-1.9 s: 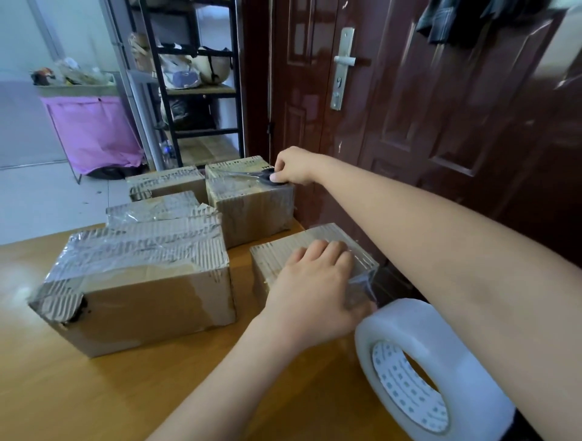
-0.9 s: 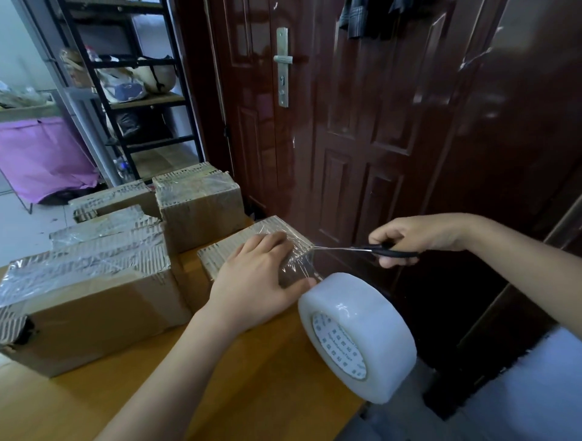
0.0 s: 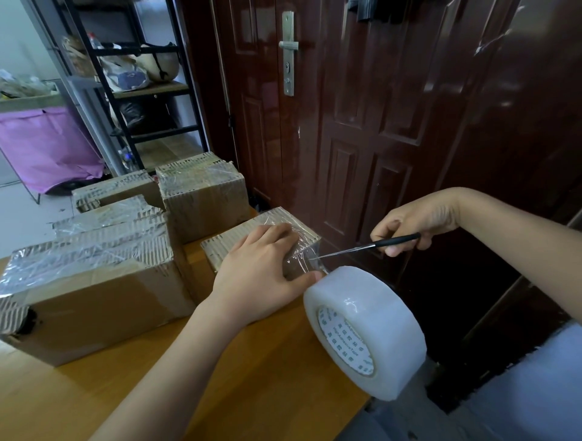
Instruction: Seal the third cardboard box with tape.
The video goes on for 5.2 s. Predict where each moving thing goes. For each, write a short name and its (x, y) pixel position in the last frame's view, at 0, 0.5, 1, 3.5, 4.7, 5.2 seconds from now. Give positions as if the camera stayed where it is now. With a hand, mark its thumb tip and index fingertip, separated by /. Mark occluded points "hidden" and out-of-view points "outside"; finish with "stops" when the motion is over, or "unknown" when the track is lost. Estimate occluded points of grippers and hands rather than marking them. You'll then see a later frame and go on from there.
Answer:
black-handled scissors: (373, 246) (376, 245) (314, 163) (214, 178) stops
roll of clear packing tape: (364, 332) (364, 332) (364, 332) (356, 329) (364, 340) (366, 345)
small taped cardboard box: (260, 250) (260, 250) (259, 253) (263, 268) (252, 264) (269, 280)
left hand: (325, 271)/(300, 227) (326, 270)/(301, 224) (323, 268)/(301, 225) (310, 250)/(298, 232) (306, 233)/(291, 220) (245, 260)/(239, 214)
right hand: (388, 261)/(395, 252) (398, 263)/(404, 253) (318, 185)/(331, 185) (320, 263)/(324, 257) (323, 267)/(325, 263) (319, 276)/(316, 267)

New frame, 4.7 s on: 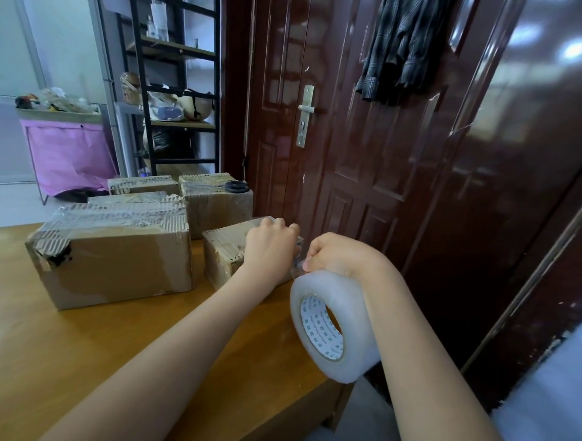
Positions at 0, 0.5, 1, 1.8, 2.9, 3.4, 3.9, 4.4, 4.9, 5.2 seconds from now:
roll of clear packing tape: (333, 325) (333, 323) (335, 323) (335, 327) (336, 326) (347, 336) (366, 357) (382, 364) (405, 279) (369, 236)
small taped cardboard box: (247, 257) (262, 261) (255, 261) (256, 268) (256, 269) (259, 274) (266, 291) stops
left hand: (297, 237)/(287, 226) (247, 238)/(249, 204) (248, 278)/(248, 248) (258, 269)/(254, 265) (260, 269)/(263, 248) (257, 290)/(255, 255) (356, 289)/(331, 286) (363, 273)/(342, 288) (318, 226)/(321, 247) (290, 231)/(301, 241)
right hand: (307, 264)/(310, 265) (303, 270)/(302, 262) (309, 264)/(309, 268) (304, 262)/(305, 267) (304, 263)/(307, 267) (318, 261)/(320, 269) (343, 264)/(347, 274) (370, 268)/(380, 222) (414, 288)/(486, 249) (392, 248)/(438, 195)

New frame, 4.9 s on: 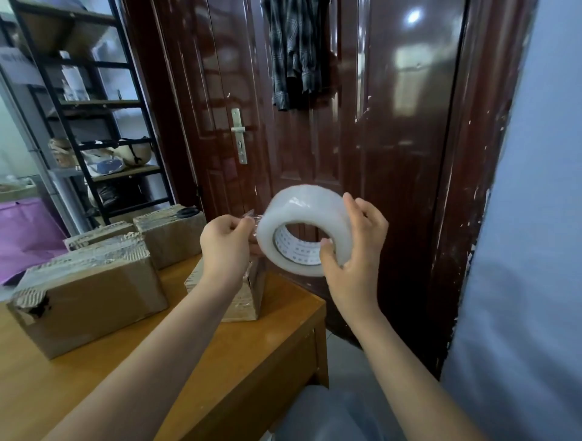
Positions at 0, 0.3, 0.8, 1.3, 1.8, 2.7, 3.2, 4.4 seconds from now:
roll of clear packing tape: (305, 231) (273, 210) (324, 253) (326, 253) (315, 265) (300, 278) (298, 279) (304, 263)
small taped cardboard box: (232, 286) (232, 286) (232, 286) (232, 286) (232, 286) (231, 281) (231, 281) (227, 272)
left hand: (247, 217)/(254, 232) (226, 227)/(238, 233) (160, 227)/(169, 235) (160, 250)/(168, 261) (156, 257)/(157, 272) (200, 291)/(197, 285) (196, 287)/(207, 288) (211, 290)/(216, 279)
right hand: (323, 239)/(349, 196) (298, 215)/(311, 170) (345, 241)/(290, 229) (347, 239)/(311, 215) (333, 252)/(298, 232) (303, 264)/(263, 260) (302, 265)/(263, 260) (310, 242)/(272, 231)

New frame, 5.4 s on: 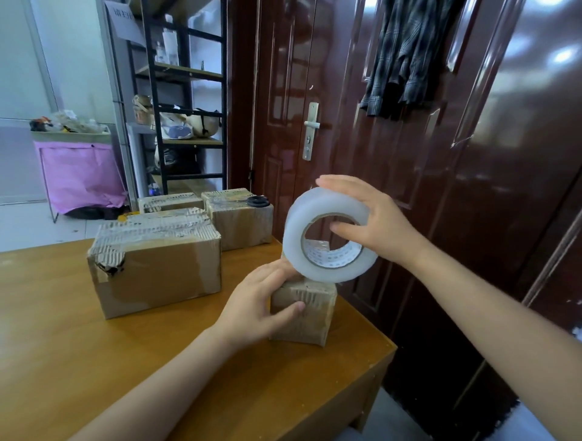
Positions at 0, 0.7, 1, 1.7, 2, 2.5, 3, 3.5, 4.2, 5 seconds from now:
roll of clear packing tape: (329, 235) (445, 333) (450, 320) (412, 277) (376, 305) (370, 304) (399, 317) (440, 407) (405, 333) (372, 337)
small taped cardboard box: (304, 305) (306, 292) (312, 293) (312, 291) (291, 300) (292, 301) (301, 302) (308, 306) (309, 293) (305, 298)
left hand: (308, 301)/(312, 269) (307, 297)/(304, 269) (356, 314)/(349, 252) (306, 288)/(301, 245) (280, 297)/(275, 271) (277, 293)/(286, 279) (290, 290)/(282, 281) (292, 291)/(284, 282) (299, 274)/(283, 250) (331, 312)/(296, 274)
right hand: (330, 227)/(316, 183) (441, 305)/(390, 300) (454, 295)/(396, 284) (415, 249)/(357, 231) (370, 277)/(330, 270) (381, 309)/(379, 256) (421, 315)/(384, 265) (442, 365)/(373, 348) (407, 295)/(343, 278) (374, 301)/(315, 289)

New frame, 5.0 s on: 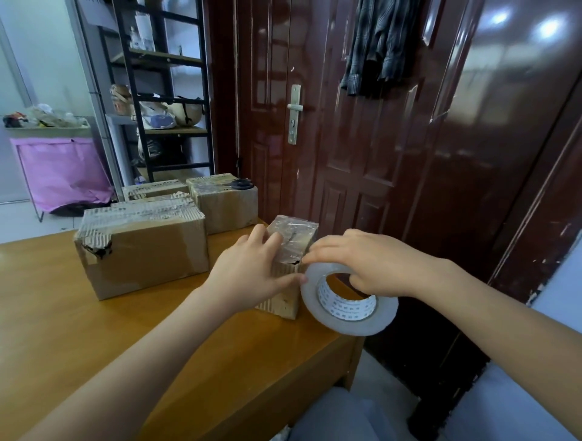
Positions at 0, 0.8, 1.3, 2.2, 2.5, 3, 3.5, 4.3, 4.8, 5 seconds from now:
roll of clear packing tape: (348, 296) (274, 217) (277, 218) (401, 288) (401, 286) (391, 249) (351, 230) (388, 278) stops
small taped cardboard box: (286, 266) (276, 271) (276, 271) (283, 262) (284, 262) (296, 256) (285, 261) (286, 260) (289, 261) (290, 261)
left hand: (310, 277)/(278, 247) (259, 252)/(257, 227) (270, 259)/(270, 236) (279, 260)/(285, 240) (312, 283)/(325, 246) (309, 255)/(303, 223) (287, 264)/(278, 242) (286, 261)/(282, 245) (304, 259)/(283, 242) (312, 250)/(280, 245)
right hand: (350, 265)/(295, 258) (289, 205)/(276, 167) (297, 221)/(286, 174) (396, 261)/(350, 268) (390, 260)/(346, 266) (396, 221)/(339, 227) (359, 208)/(314, 180) (388, 254)/(344, 253) (383, 252)/(342, 249) (382, 252)/(341, 248)

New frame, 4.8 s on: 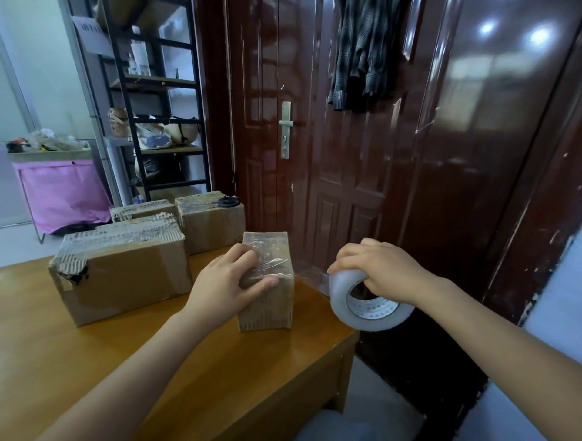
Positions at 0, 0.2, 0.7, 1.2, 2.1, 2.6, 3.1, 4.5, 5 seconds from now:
roll of clear packing tape: (371, 297) (370, 297) (373, 299) (375, 298) (340, 256) (344, 259) (371, 299) (377, 283) (292, 231)
small taped cardboard box: (266, 281) (266, 281) (269, 286) (265, 287) (286, 293) (282, 293) (284, 290) (292, 290) (262, 291)
left hand: (278, 279)/(262, 261) (284, 270)/(258, 264) (307, 277)/(288, 248) (293, 301)/(297, 259) (286, 305)/(274, 260) (278, 303)/(271, 256) (278, 302)/(280, 272) (328, 299)/(324, 253) (267, 279)/(259, 243)
right hand: (364, 268)/(323, 265) (363, 267)/(322, 265) (369, 269)/(329, 263) (370, 271)/(332, 267) (347, 239)/(304, 214) (359, 242)/(313, 217) (370, 268)/(321, 274) (394, 262)/(345, 240) (297, 219)/(283, 175)

